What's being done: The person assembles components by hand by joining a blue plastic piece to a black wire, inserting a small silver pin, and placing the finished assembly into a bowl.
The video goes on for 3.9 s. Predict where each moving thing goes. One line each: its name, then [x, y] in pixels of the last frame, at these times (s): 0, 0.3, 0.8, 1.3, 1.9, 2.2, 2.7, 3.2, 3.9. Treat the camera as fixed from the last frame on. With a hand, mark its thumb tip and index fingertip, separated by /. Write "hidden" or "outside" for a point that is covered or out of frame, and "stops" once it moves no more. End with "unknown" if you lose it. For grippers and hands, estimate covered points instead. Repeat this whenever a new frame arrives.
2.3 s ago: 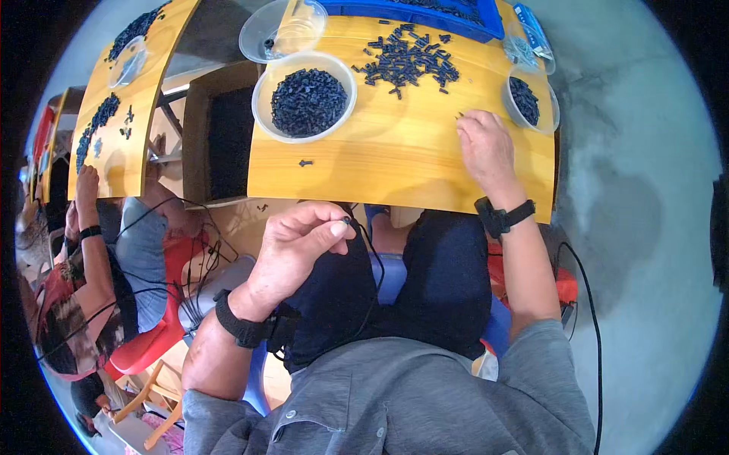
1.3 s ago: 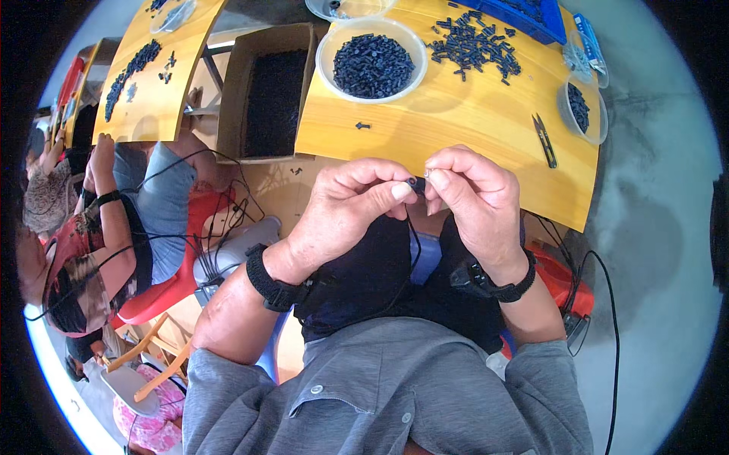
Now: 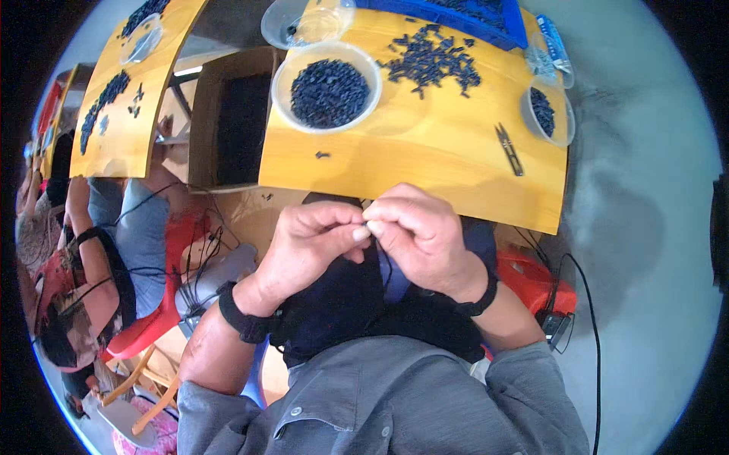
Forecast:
small dark blue plastic piece: hidden hidden hidden [464, 91] [434, 147] [404, 202] [386, 215] [384, 215] [377, 219]
left hand: [363, 231]/[369, 230] [366, 233]/[372, 232] [374, 243]/[380, 243] [361, 230]/[367, 229] [366, 231]/[374, 226] [368, 230]/[376, 223] [371, 234]/[382, 228] [372, 231]/[381, 223] [370, 227]/[376, 226]
right hand: [377, 222]/[374, 221] [378, 226]/[378, 220] [381, 250]/[383, 245] [468, 98]/[474, 98] [459, 119]/[456, 127] [423, 190]/[410, 195] [407, 202]/[390, 208] [404, 200]/[388, 207] [394, 208]/[382, 213]

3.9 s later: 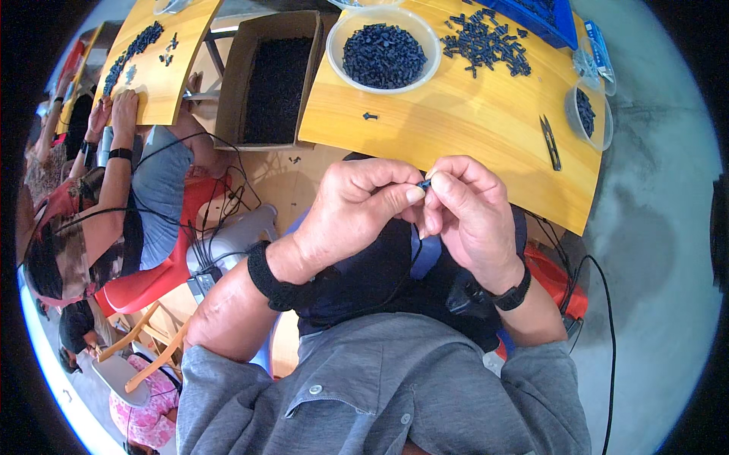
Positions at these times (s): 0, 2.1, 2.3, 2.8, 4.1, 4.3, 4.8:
small black plastic sleeve: [420, 185] [422, 190] [420, 191] [426, 192] [410, 200] [420, 186] hidden
small dark blue plastic piece: [427, 183] [425, 188] [426, 185] [428, 188] [412, 197] [421, 184] hidden
left hand: [417, 192]/[422, 192] [420, 205]/[430, 192] [419, 204]/[432, 180] [421, 207]/[435, 199] [402, 208]/[410, 203] [418, 194]/[418, 196] [404, 204]/[413, 172]
right hand: [446, 174]/[432, 178] [436, 164]/[422, 214] [440, 157]/[423, 205] [435, 159]/[428, 214] [435, 170]/[404, 221] [454, 158]/[413, 216] [508, 143]/[495, 171]

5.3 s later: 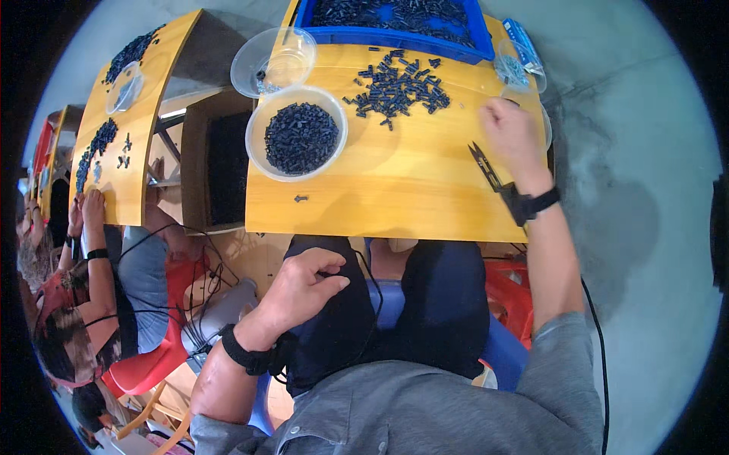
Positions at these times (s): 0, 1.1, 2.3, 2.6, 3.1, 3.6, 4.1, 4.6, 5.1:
small black plastic sleeve: hidden [349, 236] [349, 271] [349, 279] [349, 272] [345, 272] [351, 259] stops
small silver pin: hidden hidden hidden hidden hidden hidden [379, 208] [353, 262] [353, 265]
left hand: [344, 283]/[342, 264] [343, 254]/[347, 237] [347, 265]/[345, 261] [344, 279]/[346, 276] [344, 275]/[351, 274] [341, 276]/[345, 276] [345, 265]/[355, 256] [347, 271]/[357, 264] [349, 269]/[358, 265]
right hand: [487, 108]/[491, 107] [355, 244]/[358, 234] [359, 262]/[349, 258] [356, 279]/[352, 276] [464, 110]/[467, 108] [467, 113]/[467, 111] [389, 206]/[382, 204] [365, 260]/[357, 262] [366, 259]/[353, 263]

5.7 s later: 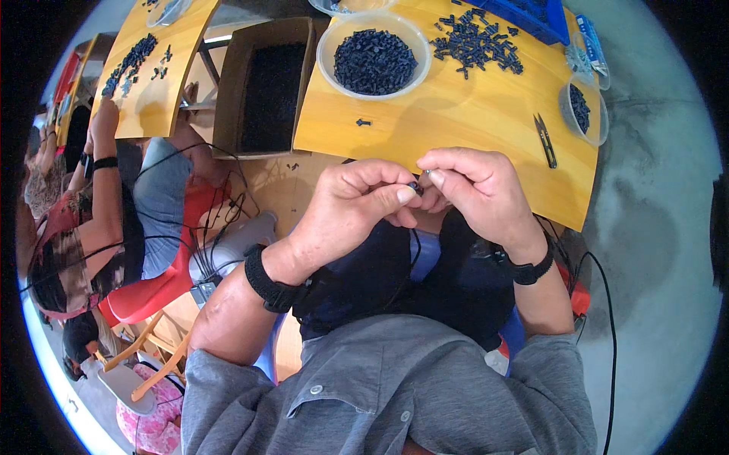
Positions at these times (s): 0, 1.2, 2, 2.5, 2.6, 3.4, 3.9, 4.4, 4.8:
small black plastic sleeve: [413, 185] [415, 191] [411, 190] [410, 195] [410, 196] [410, 203] [407, 196] [413, 186] [413, 187]
small dark blue plastic piece: hidden hidden hidden hidden hidden [460, 71] [483, 85] [460, 141] [423, 181]
left hand: [408, 191]/[416, 190] [410, 197]/[419, 194] [407, 196]/[415, 198] [411, 202]/[419, 203] [412, 206]/[419, 207] [404, 209]/[408, 208] [403, 202]/[405, 205] [407, 191]/[412, 191] [404, 194]/[411, 191]
right hand: [438, 173]/[429, 174] [440, 181]/[427, 178] [425, 192]/[423, 185] [425, 201]/[421, 197] [426, 209]/[418, 200] [465, 79]/[473, 79] [483, 89]/[480, 89] [472, 138]/[463, 135] [437, 178]/[427, 174]

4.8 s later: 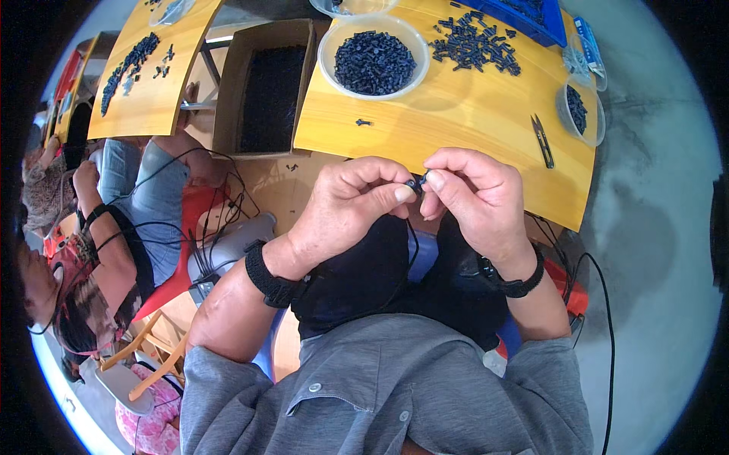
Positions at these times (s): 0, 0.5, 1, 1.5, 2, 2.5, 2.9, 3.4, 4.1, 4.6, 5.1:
small black plastic sleeve: [412, 184] [411, 186] [410, 184] [408, 182] [412, 183] [413, 181] [414, 179] [415, 190] [411, 195] [407, 201] [525, 139]
small dark blue plastic piece: [423, 179] [415, 182] [415, 180] [414, 178] [416, 180] [416, 176] [416, 174] [416, 188] [414, 191] [493, 151] [552, 123]
left hand: [404, 192]/[411, 188] [406, 191]/[414, 192] [410, 192]/[416, 193] [407, 192]/[408, 185] [408, 190]/[417, 190] [399, 200]/[411, 196] [407, 193]/[413, 187] [409, 201]/[418, 194] [404, 203]/[414, 201] [401, 205]/[418, 200] [397, 207]/[410, 198]
right hand: [437, 176]/[427, 171] [427, 178]/[421, 177] [417, 188]/[418, 186] [434, 153]/[413, 201] [434, 163]/[415, 188] [411, 188]/[404, 192] [435, 161]/[420, 181] [427, 163]/[409, 213] [428, 160]/[412, 211] [404, 179]/[418, 228] [400, 180]/[409, 226]

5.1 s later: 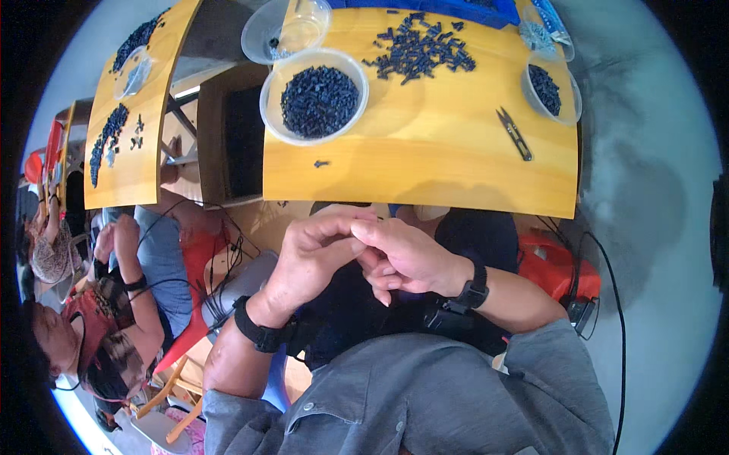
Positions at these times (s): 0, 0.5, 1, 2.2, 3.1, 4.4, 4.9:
small black plastic sleeve: [485, 147] [556, 89] hidden hidden hidden hidden hidden
small dark blue plastic piece: [515, 120] [556, 87] hidden hidden hidden hidden hidden
small black plastic sleeve: hidden hidden hidden [417, 94] [363, 231] [357, 247] [357, 246]
left hand: [363, 245]/[375, 234] [369, 259]/[374, 226] [368, 262]/[373, 234] [364, 248]/[368, 224] [358, 233]/[367, 228] [356, 253]/[358, 252] [354, 251]/[355, 247]
right hand: [360, 219]/[378, 262] [540, 92]/[542, 103] [475, 77]/[471, 69] [423, 99]/[420, 97] [374, 232]/[369, 227] [536, 36]/[545, 42] [531, 38]/[531, 35]

